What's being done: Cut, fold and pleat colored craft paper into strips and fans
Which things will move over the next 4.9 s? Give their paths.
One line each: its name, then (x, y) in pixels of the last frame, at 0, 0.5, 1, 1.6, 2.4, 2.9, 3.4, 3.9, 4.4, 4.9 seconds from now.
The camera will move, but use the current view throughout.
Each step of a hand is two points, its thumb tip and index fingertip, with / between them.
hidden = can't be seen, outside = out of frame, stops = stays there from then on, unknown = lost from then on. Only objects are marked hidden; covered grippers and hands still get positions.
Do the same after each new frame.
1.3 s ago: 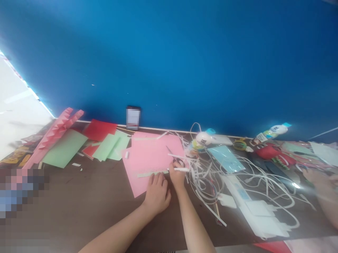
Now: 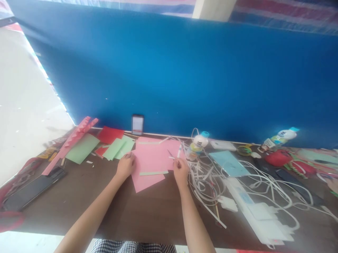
white glue pen: (179, 153) (156, 160) (146, 162) (145, 163) (146, 170) (146, 172) (153, 162) (172, 158) stops
small white pen cap: (129, 155) (136, 158) (134, 155) (135, 155) (138, 166) (139, 168) (145, 156) (168, 156) stops
left hand: (132, 161)/(136, 159) (136, 160)/(137, 155) (136, 156)/(136, 151) (135, 155)/(137, 153) (137, 157)/(136, 168) (137, 160)/(134, 170) (140, 160)/(141, 157) (144, 177)/(146, 168) (144, 170)/(146, 170) (143, 169)/(145, 170)
right hand: (176, 161)/(174, 159) (160, 166)/(156, 160) (156, 169)/(151, 163) (155, 169)/(150, 165) (152, 174)/(147, 167) (151, 175)/(147, 172) (161, 167)/(158, 163) (160, 169)/(160, 167) (156, 171)/(153, 172) (157, 170)/(156, 170)

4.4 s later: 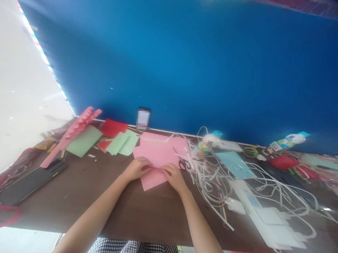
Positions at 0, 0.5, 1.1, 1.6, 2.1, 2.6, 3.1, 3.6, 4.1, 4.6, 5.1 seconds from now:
pink paper sheet with pale green strip: (156, 153) (157, 154) (156, 154) (155, 153) (156, 153) (155, 153) (155, 153) (155, 153) (155, 152) (157, 154) (150, 160)
left hand: (150, 168)/(152, 167) (149, 167)/(152, 168) (148, 167)/(151, 168) (148, 167)/(151, 169) (149, 167)/(152, 168) (149, 166)/(150, 168) (150, 166)/(149, 168) (149, 166)/(148, 169) (149, 165)/(150, 167) (148, 161)/(149, 157) (139, 152)/(138, 147)
right hand: (163, 169)/(160, 170) (164, 168)/(163, 168) (163, 169)/(161, 171) (163, 169)/(161, 171) (163, 168)/(162, 171) (163, 169)/(162, 171) (163, 168)/(162, 171) (163, 169)/(162, 171) (164, 168)/(163, 169) (170, 164)/(169, 165) (183, 160)/(178, 160)

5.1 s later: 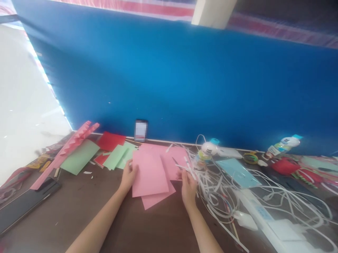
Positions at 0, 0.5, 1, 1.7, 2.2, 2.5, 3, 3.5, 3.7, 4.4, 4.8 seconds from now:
pink paper sheet with pale green strip: (149, 174) (153, 178) (151, 186) (152, 198) (144, 204) (146, 199) (147, 200) (146, 198) (146, 197) (151, 202) (152, 203)
left hand: (138, 165)/(136, 160) (139, 170)/(143, 164) (143, 172)/(140, 158) (143, 167)/(140, 157) (142, 172)/(145, 167) (141, 173)/(147, 170) (140, 173)/(148, 172) (144, 173)/(150, 174) (143, 173)/(150, 170) (141, 173)/(148, 172) (141, 175)/(148, 175)
right hand: (183, 171)/(178, 172) (168, 167)/(171, 162) (167, 170)/(172, 163) (166, 175)/(170, 162) (163, 178)/(160, 176) (164, 176)/(160, 176) (161, 177)/(157, 177) (159, 177)/(154, 174) (156, 177)/(151, 173) (160, 174)/(155, 173) (160, 174)/(156, 175)

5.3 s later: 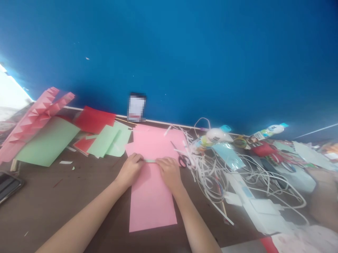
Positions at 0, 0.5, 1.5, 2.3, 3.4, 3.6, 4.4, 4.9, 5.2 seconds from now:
pink paper sheet with pale green strip: (152, 193) (152, 193) (150, 189) (150, 196) (151, 157) (151, 158) (153, 156) (152, 155) (155, 148)
left hand: (138, 163)/(145, 165) (143, 166)/(143, 167) (143, 156)/(144, 159) (144, 168)/(147, 166) (143, 167)/(146, 166) (146, 169)/(148, 168) (140, 159)/(139, 155) (140, 163)/(142, 162) (135, 163)/(141, 160)
right hand: (161, 163)/(155, 162) (156, 161)/(156, 161) (168, 160)/(168, 160) (167, 168)/(162, 168) (158, 169)/(155, 167) (158, 169)/(153, 170) (165, 162)/(164, 162) (166, 164)/(164, 165) (169, 165)/(164, 160)

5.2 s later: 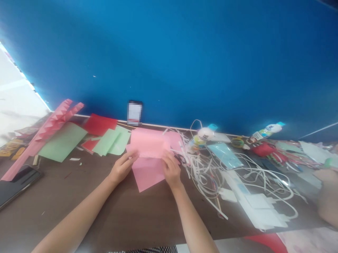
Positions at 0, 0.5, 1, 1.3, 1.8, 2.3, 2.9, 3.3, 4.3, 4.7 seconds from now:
pink paper sheet with pale green strip: (150, 145) (148, 148) (148, 149) (147, 148) (148, 147) (148, 148) (148, 148) (148, 148) (148, 152) (148, 153)
left hand: (133, 159)/(137, 156) (138, 162)/(141, 162) (139, 160)/(136, 161) (137, 155)/(132, 159) (138, 156)/(133, 159) (137, 156)/(133, 160) (140, 164)/(148, 161) (139, 168)/(148, 161) (138, 158)/(139, 156) (137, 154)/(137, 155)
right hand: (162, 160)/(158, 156) (151, 163)/(150, 162) (152, 161)/(153, 165) (154, 159)/(157, 164) (154, 159)/(158, 163) (155, 159)/(157, 162) (154, 159)/(158, 162) (161, 160)/(164, 161) (157, 161)/(156, 162) (159, 160)/(159, 161)

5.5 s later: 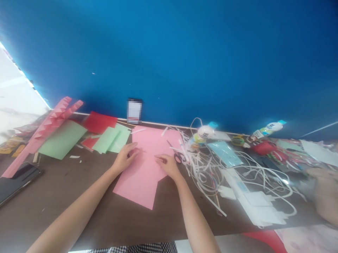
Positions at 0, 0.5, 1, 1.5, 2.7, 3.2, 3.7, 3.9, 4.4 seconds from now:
pink paper sheet with pale green strip: (139, 178) (142, 183) (142, 180) (143, 181) (142, 182) (143, 181) (149, 179) (148, 176) (147, 143)
left hand: (136, 152)/(137, 145) (138, 157)/(143, 157) (136, 158)/(142, 158) (136, 159)/(142, 159) (140, 158)/(141, 159) (139, 158)/(142, 157) (138, 158)/(141, 157) (138, 157)/(140, 156) (135, 154)/(139, 154)
right hand: (158, 160)/(155, 157) (154, 161)/(152, 160) (153, 160)/(149, 161) (153, 161)/(149, 162) (151, 161)/(152, 161) (153, 160)/(151, 162) (160, 158)/(157, 159) (160, 158)/(157, 158) (158, 157)/(155, 153)

